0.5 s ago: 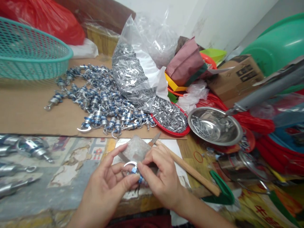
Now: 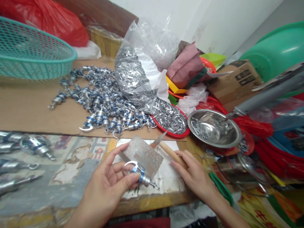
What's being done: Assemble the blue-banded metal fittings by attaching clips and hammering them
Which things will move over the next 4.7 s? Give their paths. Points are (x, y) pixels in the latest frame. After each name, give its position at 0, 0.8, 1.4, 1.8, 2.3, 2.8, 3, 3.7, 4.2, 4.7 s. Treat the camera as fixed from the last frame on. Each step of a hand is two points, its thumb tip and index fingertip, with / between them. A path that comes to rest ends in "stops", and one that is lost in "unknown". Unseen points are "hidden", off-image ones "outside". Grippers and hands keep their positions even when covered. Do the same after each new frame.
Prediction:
wooden-handled hammer: (178, 159) (175, 179) (176, 161) (178, 163) stops
blue-banded metal fitting: (141, 175) (141, 177) (143, 173) (145, 171) (144, 167) (142, 168) (142, 166) (142, 171) (139, 173) (140, 176)
small metal clip: hidden hidden hidden hidden (151, 143) (141, 166) (143, 164) hidden hidden hidden
left hand: (141, 171)/(127, 146) (142, 171)/(127, 146) (137, 171)/(139, 172) (140, 168)/(145, 169) (143, 168)/(147, 158) (140, 167)/(150, 161) (140, 169)/(150, 166) (138, 166)/(141, 171) (143, 176)/(133, 149) (140, 170)/(126, 145)
right hand: (175, 162)/(172, 156) (186, 189)/(171, 169) (168, 152)/(163, 146) (167, 120)/(167, 120) (159, 143)/(153, 143) (151, 165)/(141, 172) (151, 165)/(146, 169) (152, 183)/(142, 183) (146, 182)/(143, 176) (169, 124)/(170, 122)

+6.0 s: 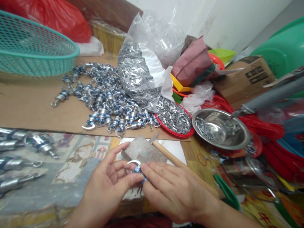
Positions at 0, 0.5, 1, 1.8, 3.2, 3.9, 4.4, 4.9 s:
wooden-handled hammer: (181, 164) (187, 160) (179, 182) (187, 175) stops
blue-banded metal fitting: (141, 174) (143, 176) (144, 179) (146, 176) (147, 177) (145, 179) (144, 175) (143, 176)
left hand: (142, 171)/(128, 144) (143, 171)/(127, 145) (143, 171)/(126, 144) (141, 174)/(147, 172) (141, 171)/(144, 179) (146, 177)/(133, 151) stops
right hand: (153, 189)/(145, 185) (177, 160)/(175, 150) (182, 184)/(170, 164) (177, 123)/(174, 121) (158, 185)/(145, 185) (179, 128)/(173, 127) (175, 128)/(173, 126) (172, 125)/(173, 125)

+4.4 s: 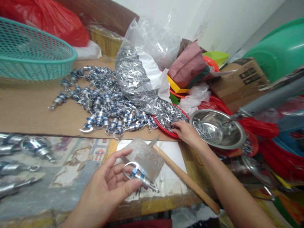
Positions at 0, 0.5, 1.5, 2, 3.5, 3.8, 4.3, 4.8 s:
blue-banded metal fitting: (141, 176) (139, 178) (139, 178) (138, 177) outside stops
blue-banded metal fitting: (90, 122) (90, 122) (90, 122) (90, 122) hidden (95, 119) (138, 175) (138, 175)
small metal clip: hidden hidden hidden hidden hidden hidden (142, 164) (137, 175)
left hand: (141, 177)/(129, 152) (142, 176)/(130, 152) (140, 178)/(129, 152) (141, 177)/(130, 153) (99, 117)/(98, 122) (102, 124)/(99, 118) (139, 178)/(151, 161) (137, 177)/(147, 169)
right hand: (172, 129)/(171, 127) (169, 126)/(170, 126) (136, 170)/(136, 173) (166, 161)/(165, 150) (167, 127)/(168, 121) (170, 122)/(170, 120) (150, 160)/(145, 162) (147, 174)/(141, 176)

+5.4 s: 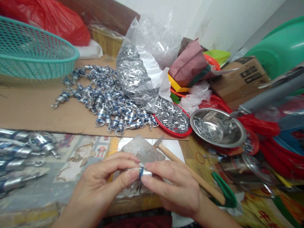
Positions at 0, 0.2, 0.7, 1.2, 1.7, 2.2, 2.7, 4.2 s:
left hand: (136, 170)/(140, 175) (137, 168)/(141, 174) (140, 168)/(128, 146) (140, 167)/(128, 144) (141, 168)/(127, 143) (139, 167)/(122, 140) (139, 167)/(123, 142) (138, 165)/(142, 168)
right hand: (153, 184)/(142, 183) (152, 181)/(140, 182) (153, 157)/(147, 156) (176, 120)/(171, 120) (158, 161)/(146, 168) (136, 163)/(129, 166) (167, 155)/(166, 146) (170, 126)/(170, 124)

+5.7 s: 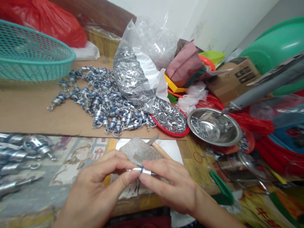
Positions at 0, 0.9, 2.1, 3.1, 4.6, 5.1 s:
wooden-handled hammer: (179, 170) (179, 170) (179, 170) (172, 175) (178, 163) (178, 163)
blue-banded metal fitting: (142, 171) (141, 176) (139, 174) (139, 175) (138, 166) (139, 170)
small metal clip: hidden hidden hidden hidden (138, 164) (136, 180)
left hand: (136, 170)/(139, 177) (140, 169)/(127, 146) (137, 171)/(126, 145) (138, 171)/(127, 146) (137, 165)/(143, 162) (136, 165)/(139, 171)
right hand: (148, 182)/(138, 183) (166, 121)/(167, 117) (153, 148)/(150, 146) (170, 175)/(158, 156) (144, 162)/(143, 164) (151, 177)/(139, 175)

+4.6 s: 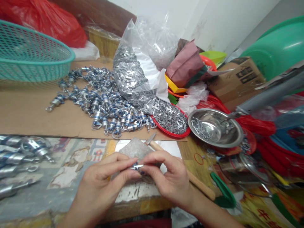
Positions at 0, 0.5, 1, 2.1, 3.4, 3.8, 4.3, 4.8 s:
wooden-handled hammer: (181, 167) (181, 167) (181, 167) (181, 167) (173, 162) (187, 166) (180, 157) (182, 167)
blue-banded metal fitting: (138, 168) (139, 173) (136, 180) (137, 174) (138, 175) (139, 174) (80, 177) outside
small metal clip: (138, 167) (136, 184) (135, 189) hidden hidden hidden hidden hidden
left hand: (137, 168)/(143, 165) (135, 168)/(138, 174) (135, 171)/(138, 174) (139, 174)/(127, 149) (140, 173)/(133, 152) (139, 173)/(128, 148) unknown
right hand: (144, 165)/(143, 167) (151, 180)/(139, 179) (146, 184)/(139, 178) (169, 129)/(165, 132) (168, 163)/(166, 155) (196, 189)/(188, 167) (181, 168)/(175, 151) (168, 126)/(170, 121)

